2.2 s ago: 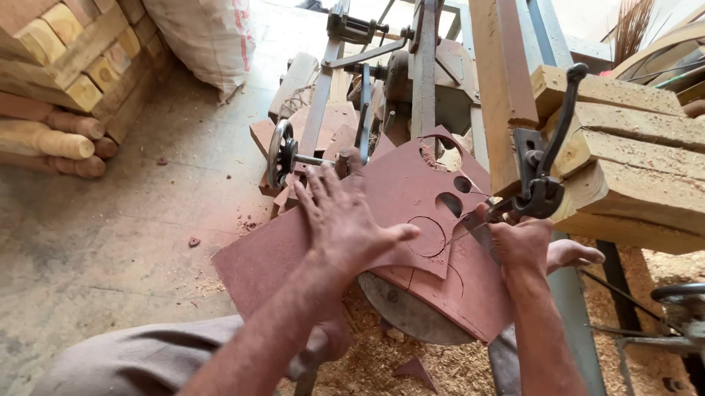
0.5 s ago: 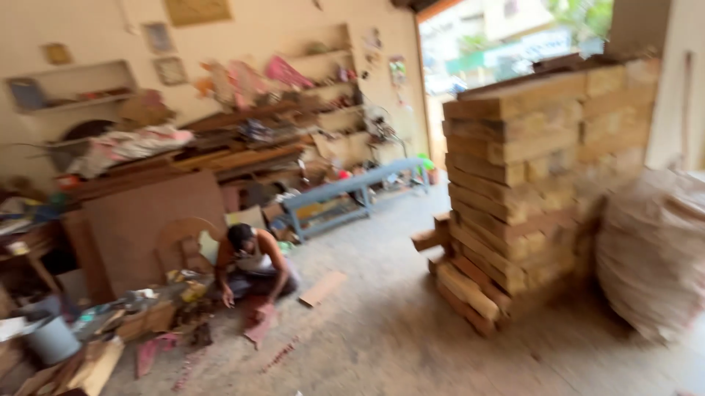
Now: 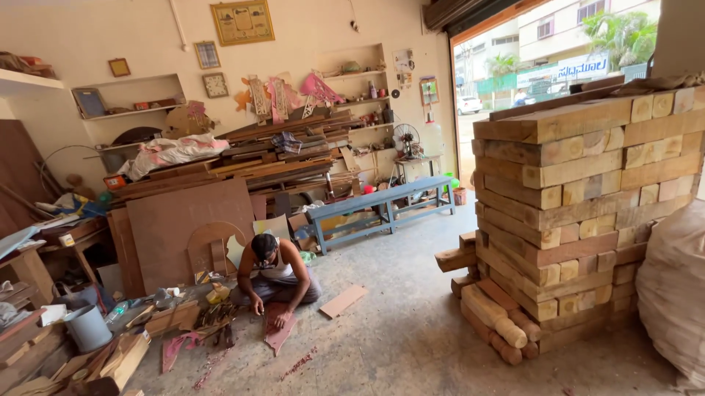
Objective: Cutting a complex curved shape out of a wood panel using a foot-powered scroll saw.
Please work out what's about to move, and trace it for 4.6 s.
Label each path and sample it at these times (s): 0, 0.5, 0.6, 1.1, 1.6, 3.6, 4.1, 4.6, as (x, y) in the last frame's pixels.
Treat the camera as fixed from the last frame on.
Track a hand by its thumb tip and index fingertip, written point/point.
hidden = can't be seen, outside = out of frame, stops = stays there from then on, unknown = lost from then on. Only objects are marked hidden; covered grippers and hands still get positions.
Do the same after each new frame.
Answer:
reddish-brown panel with round holes: hidden (511, 333) (432, 319) (383, 298) (366, 289) hidden (411, 311) (383, 345)
left hand: (333, 291)/(329, 291) (368, 269)/(369, 276) (372, 268)/(375, 276) (371, 263)/(389, 275) (278, 242)/(252, 226) (132, 379)/(138, 349) (349, 357)/(334, 303) (387, 296)/(405, 269)

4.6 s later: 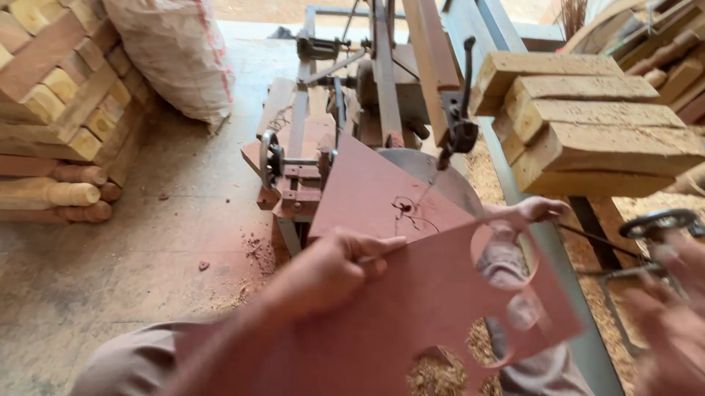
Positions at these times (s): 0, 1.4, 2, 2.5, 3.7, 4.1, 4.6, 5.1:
reddish-brown panel with round holes: (380, 314) (326, 235) (316, 260) (347, 259) (372, 270) (367, 271) (370, 296) (356, 255)
reddish-brown backing board with saw marks: (386, 200) (386, 200) (395, 229) (410, 225) stops
left hand: (382, 264)/(401, 238) (309, 199)/(262, 184) (300, 203)/(309, 221) (326, 192)/(329, 207) (357, 252)/(317, 221) (360, 217)/(347, 183) (373, 232)/(362, 202) (362, 198)/(345, 164)

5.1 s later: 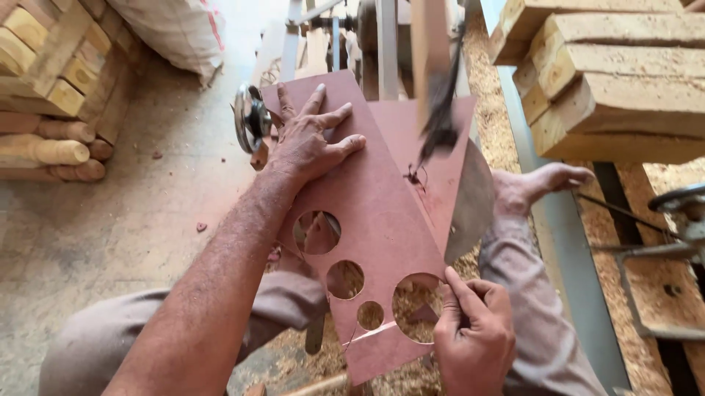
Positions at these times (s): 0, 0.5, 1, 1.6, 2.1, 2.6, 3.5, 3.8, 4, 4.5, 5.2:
reddish-brown panel with round holes: (358, 209) (347, 197) (351, 193) (353, 191) (354, 192) (351, 189) (350, 190) (351, 188) stops
left hand: (364, 147)/(346, 109) (373, 161)/(360, 117) (381, 188)/(374, 129) (383, 195)/(373, 129) (385, 194)/(375, 127) (381, 193)/(377, 127) (378, 195)/(380, 131) (379, 193)/(382, 128) (380, 191)/(384, 127) stops
right hand: (444, 287)/(451, 268) (420, 248)/(429, 240) (426, 243)/(432, 236) (421, 246)/(427, 237) (421, 244)/(426, 238) (415, 247)/(420, 241) (410, 251)/(414, 245) stops

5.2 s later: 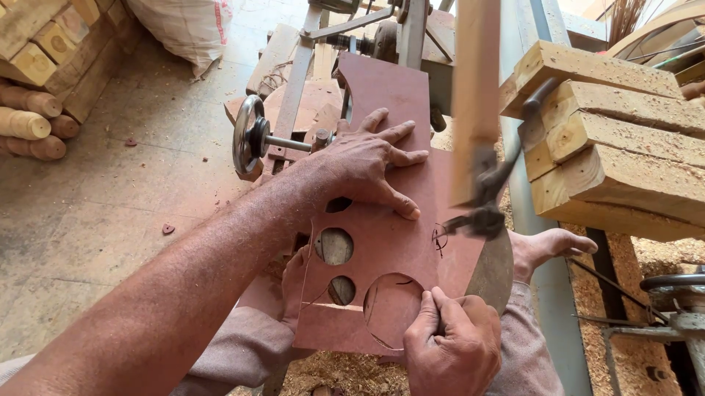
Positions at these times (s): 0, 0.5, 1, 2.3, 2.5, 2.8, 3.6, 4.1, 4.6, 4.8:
left hand: (408, 226)/(421, 156) (409, 226)/(420, 156) (410, 225)/(417, 154) (413, 223)/(410, 150) (413, 223)/(408, 150) (413, 221)/(406, 148) (409, 217)/(397, 147) (408, 214)/(393, 148) (403, 210)/(386, 145) (402, 209)/(384, 144)
right hand: (429, 296)/(434, 293) (429, 295)/(436, 290) (434, 294)/(441, 288) (444, 287)/(450, 278) (444, 287)/(451, 277) (444, 287)/(451, 277) (446, 280)/(453, 271) (448, 277)/(453, 267) (446, 273)/(451, 264) (445, 272)/(450, 262)

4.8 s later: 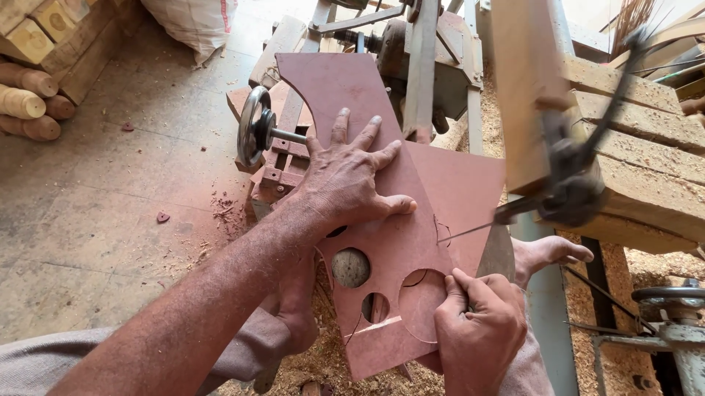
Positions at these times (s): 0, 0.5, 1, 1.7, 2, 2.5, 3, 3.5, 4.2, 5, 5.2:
reddish-brown panel with round holes: (374, 220) (372, 221) (369, 221) (366, 221) (364, 221) (360, 220) (359, 219) (355, 218) (350, 219) stops
left hand: (410, 214)/(395, 147) (409, 211)/(391, 144) (405, 209)/(387, 142) (404, 211)/(379, 145) (402, 211)/(374, 147) (402, 209)/(371, 144) (400, 208)/(369, 141) (399, 207)/(365, 141) (396, 205)/(358, 141) (411, 223)/(422, 191) (410, 222)/(421, 188)
right hand: (452, 281)/(457, 270) (452, 276)/(457, 265) (454, 271)/(459, 261) (460, 269)/(464, 257) (460, 266)/(465, 254) (461, 261)/(465, 250) (460, 259)/(465, 250) (460, 254)/(465, 246) (464, 249)/(467, 236) stops

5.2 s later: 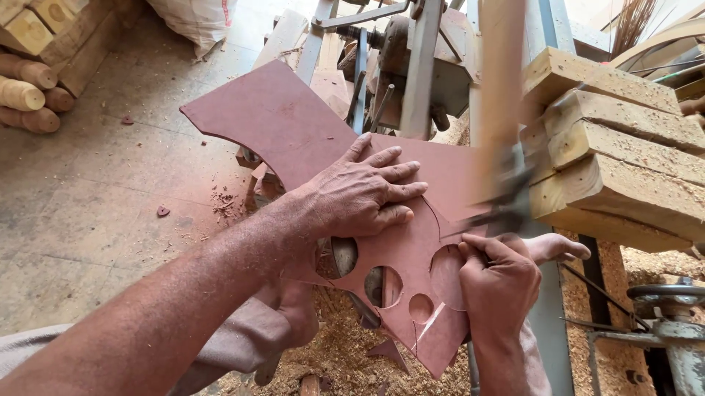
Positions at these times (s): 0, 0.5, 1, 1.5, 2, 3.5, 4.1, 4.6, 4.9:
reddish-brown panel with round holes: (347, 213) (343, 212) (342, 212) (340, 212) (339, 211) (334, 208) stops
left hand: (413, 219)/(423, 185) (409, 215)/(417, 185) (406, 213)/(415, 183) (408, 212)/(415, 180) (408, 211)/(414, 177) (407, 208)/(411, 177) stops
right hand: (467, 243)/(468, 232) (468, 242)/(466, 231) (466, 238)/(465, 229) (468, 236)/(464, 226) (472, 236)/(466, 221) (416, 289)/(436, 276) (414, 285)/(436, 274) stops

